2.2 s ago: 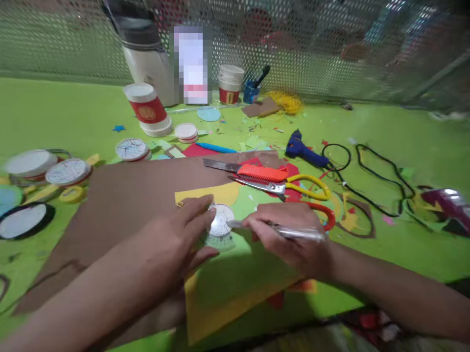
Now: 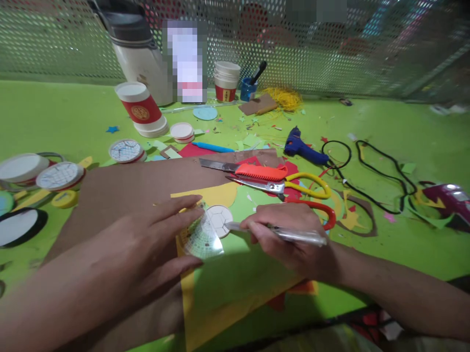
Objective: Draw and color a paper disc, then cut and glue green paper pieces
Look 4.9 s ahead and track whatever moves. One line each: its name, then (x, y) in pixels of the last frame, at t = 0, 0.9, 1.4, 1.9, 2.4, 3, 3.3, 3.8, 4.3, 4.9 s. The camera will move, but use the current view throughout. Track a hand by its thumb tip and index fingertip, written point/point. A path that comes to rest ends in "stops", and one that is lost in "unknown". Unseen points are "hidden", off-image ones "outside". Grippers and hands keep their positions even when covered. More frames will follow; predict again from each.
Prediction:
clear pen: (278, 233) (277, 234) (277, 228) (265, 230) (264, 230) (263, 233) (265, 236) (271, 242) (268, 232) (263, 241)
clear plastic protractor: (201, 238) (212, 237) stops
left hand: (196, 254)/(209, 219) (209, 249)/(216, 217) (211, 254)/(218, 221) (209, 254)/(216, 219) (209, 253)/(216, 219) (210, 252)/(216, 219) (211, 256)/(217, 221) (209, 252)/(216, 219) stops
right hand: (253, 229)/(249, 246) (252, 227)/(248, 246) (252, 221)/(242, 233) (241, 226)/(233, 232) (241, 227)/(230, 228) (241, 230)/(230, 229) (243, 233)/(230, 235) (247, 238)/(238, 248) (245, 232)/(234, 233) (240, 237)/(228, 242)

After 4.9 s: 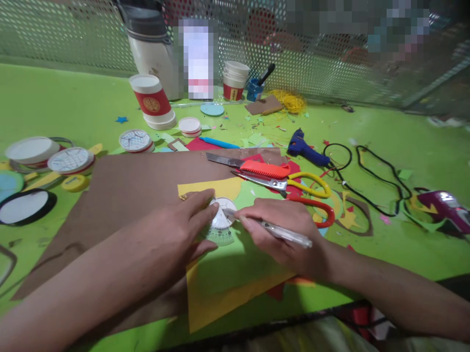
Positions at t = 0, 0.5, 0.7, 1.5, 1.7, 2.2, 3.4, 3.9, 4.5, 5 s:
clear pen: (268, 228) (277, 233) (279, 235) (284, 221) (273, 220) (271, 222) (268, 218) (265, 219) (264, 221) (264, 226)
right hand: (247, 224)/(234, 228) (253, 228)/(245, 240) (253, 231)/(248, 241) (259, 216)/(249, 221) (252, 221)/(240, 214) (251, 224)/(238, 218) (247, 216)/(238, 213) (246, 218)/(236, 218) (245, 220)/(235, 220) (242, 226)/(235, 220)

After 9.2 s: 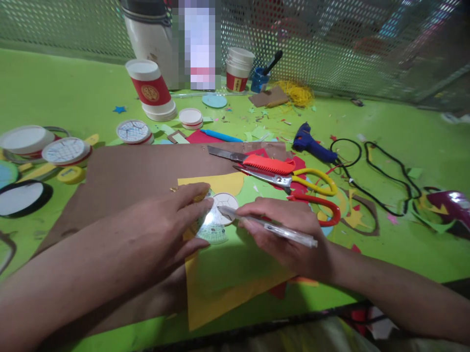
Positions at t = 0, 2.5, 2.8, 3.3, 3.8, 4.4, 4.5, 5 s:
clear pen: (268, 226) (250, 202) (241, 202) (240, 200) (241, 206) (227, 197) (233, 198) (270, 194)
clear plastic protractor: hidden (186, 195) (187, 196) (168, 175) (192, 194) (192, 200) (192, 207) (213, 218)
white paper disc with drawn lines: (224, 209) (224, 210) (221, 211) (215, 212) (213, 209) (211, 203) (216, 203) (222, 205)
right hand: (247, 230)/(236, 219) (236, 227)/(226, 197) (226, 225)/(220, 201) (226, 231)/(218, 198) (223, 220)/(222, 204) (213, 220)/(211, 196) (214, 218)/(215, 193) (250, 207)/(249, 186)

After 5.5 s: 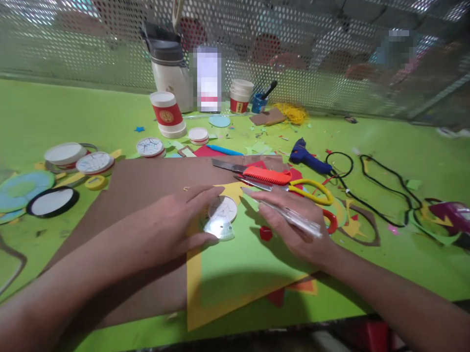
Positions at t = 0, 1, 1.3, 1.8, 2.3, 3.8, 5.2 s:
clear pen: (283, 212) (274, 214) (273, 215) (268, 217) (267, 218) (269, 229) (269, 222)
left hand: (214, 235)/(224, 192) (217, 234)/(228, 200) (216, 235)/(229, 200) (218, 234)/(227, 201) (218, 234)/(230, 201) stops
right hand: (264, 210)/(248, 199) (253, 209)/(248, 211) (252, 210)/(246, 214) (249, 214)/(243, 213) (248, 217)/(241, 214) (249, 224)/(241, 222) (250, 219)/(242, 213)

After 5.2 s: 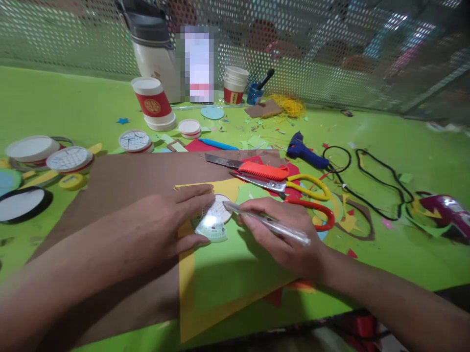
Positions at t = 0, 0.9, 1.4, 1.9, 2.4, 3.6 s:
clear pen: (267, 223) (261, 223) (262, 227) (267, 232) (271, 237) (284, 234)
right hand: (246, 219)/(238, 214) (241, 222)/(232, 215) (240, 227)/(232, 217) (244, 230)/(236, 225) (247, 236)/(238, 233) (255, 227)/(245, 225)

